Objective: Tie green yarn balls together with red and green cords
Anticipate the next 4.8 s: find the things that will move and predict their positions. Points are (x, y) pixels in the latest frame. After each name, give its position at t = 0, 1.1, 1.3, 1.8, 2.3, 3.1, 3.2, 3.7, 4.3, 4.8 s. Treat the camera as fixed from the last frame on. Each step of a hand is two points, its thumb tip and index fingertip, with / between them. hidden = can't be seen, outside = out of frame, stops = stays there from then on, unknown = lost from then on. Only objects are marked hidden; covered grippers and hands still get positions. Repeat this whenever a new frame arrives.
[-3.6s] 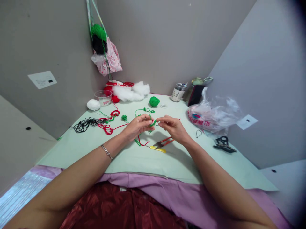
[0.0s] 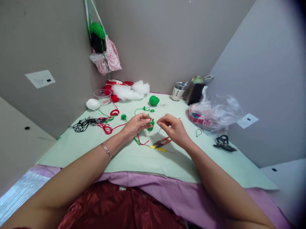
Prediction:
thin metal needle with green yarn: (156, 122) (156, 122) (156, 122) hidden hidden (169, 112) (171, 111) (174, 108) (177, 107) (177, 107)
left hand: (153, 120)/(149, 119) (152, 120)/(149, 120) (154, 121)/(151, 121) (155, 124)/(151, 122) stops
right hand: (160, 123)/(158, 125) (159, 123)/(155, 123) (158, 123)/(156, 124) (158, 125)/(156, 124) (155, 127)/(153, 128) (170, 110)/(170, 114) (173, 109)/(172, 112) (177, 107)/(176, 111) (179, 106)/(179, 110) (180, 105)/(179, 110)

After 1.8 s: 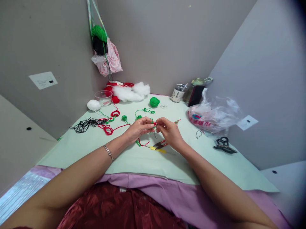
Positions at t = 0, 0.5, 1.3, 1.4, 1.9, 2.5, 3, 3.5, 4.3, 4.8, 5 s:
thin metal needle with green yarn: hidden hidden (170, 114) (171, 112) (175, 110) (177, 109) (178, 109) (163, 118) (157, 125) hidden hidden
right hand: (158, 127)/(156, 125) (156, 128)/(154, 130) (171, 111)/(171, 115) (173, 111)/(173, 114) (178, 109)/(177, 112) (180, 108)/(179, 111) (181, 107)/(180, 111) (165, 119)/(164, 120) (161, 128)/(159, 130) (157, 128)/(156, 130) (156, 127)/(155, 129)

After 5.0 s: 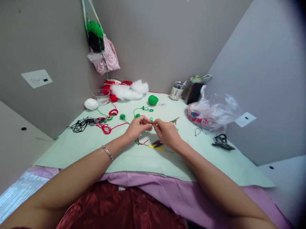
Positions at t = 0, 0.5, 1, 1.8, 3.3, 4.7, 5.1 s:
right hand: (155, 125)/(154, 127) (155, 124)/(154, 125) (156, 125)/(155, 126) (153, 125)/(160, 126) (162, 116)/(162, 116) (158, 120)/(156, 116) (155, 123)/(152, 121)

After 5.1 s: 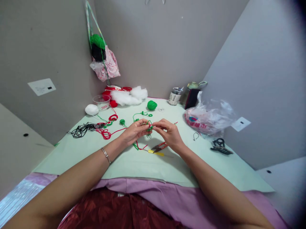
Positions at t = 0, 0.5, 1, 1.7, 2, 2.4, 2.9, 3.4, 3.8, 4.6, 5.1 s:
small green and red crocheted yarn ball piece: (150, 128) (150, 129) (150, 128) (151, 129) (149, 130) (149, 128) (149, 130) (146, 135) (145, 138) (150, 130) (150, 129)
left hand: (150, 126)/(150, 124) (150, 126)/(149, 125) (151, 127)/(150, 125) (151, 128)/(150, 126) (146, 121)/(145, 120) (148, 122)/(149, 125) (149, 122)/(147, 123) (150, 122)/(154, 126) (153, 127)/(155, 128) (150, 128)/(155, 125) (150, 128)/(155, 124)
right hand: (154, 128)/(151, 126) (158, 123)/(158, 125) (163, 122)/(162, 124) (165, 122)/(164, 124) (166, 121)/(165, 122) (165, 119)/(164, 120) (160, 121)/(158, 124) (153, 128)/(150, 132) (158, 121)/(158, 119) (156, 123)/(156, 124) (157, 125)/(154, 127)

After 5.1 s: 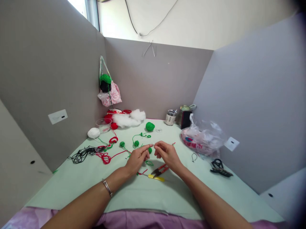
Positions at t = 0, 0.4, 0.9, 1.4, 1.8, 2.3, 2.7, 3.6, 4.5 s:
left hand: (149, 151)/(154, 146) (149, 152)/(154, 152) (149, 152)/(154, 146) (150, 153)/(153, 146) (149, 153)/(153, 147) (147, 154)/(153, 149) (147, 148)/(149, 148) (148, 148)/(147, 150) (146, 144)/(145, 144)
right hand: (155, 147)/(153, 149) (154, 149)/(150, 150) stops

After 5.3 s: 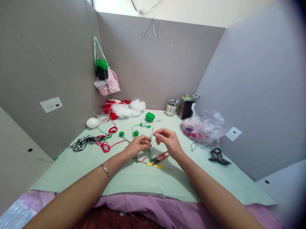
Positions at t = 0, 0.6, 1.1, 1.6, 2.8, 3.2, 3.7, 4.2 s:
small green and red crocheted yarn ball piece: (149, 146) (148, 145) (149, 141) stops
left hand: (153, 147)/(152, 141) (147, 144)/(149, 142) (151, 147)/(152, 147) (149, 138)/(148, 137) (147, 134)/(145, 135) (148, 136)/(145, 136) (148, 137)/(148, 138) (150, 138)/(147, 138)
right hand: (155, 134)/(155, 135) (155, 134)/(153, 135) (155, 133)/(153, 133) (155, 134)/(154, 135) (153, 138)/(150, 139) stops

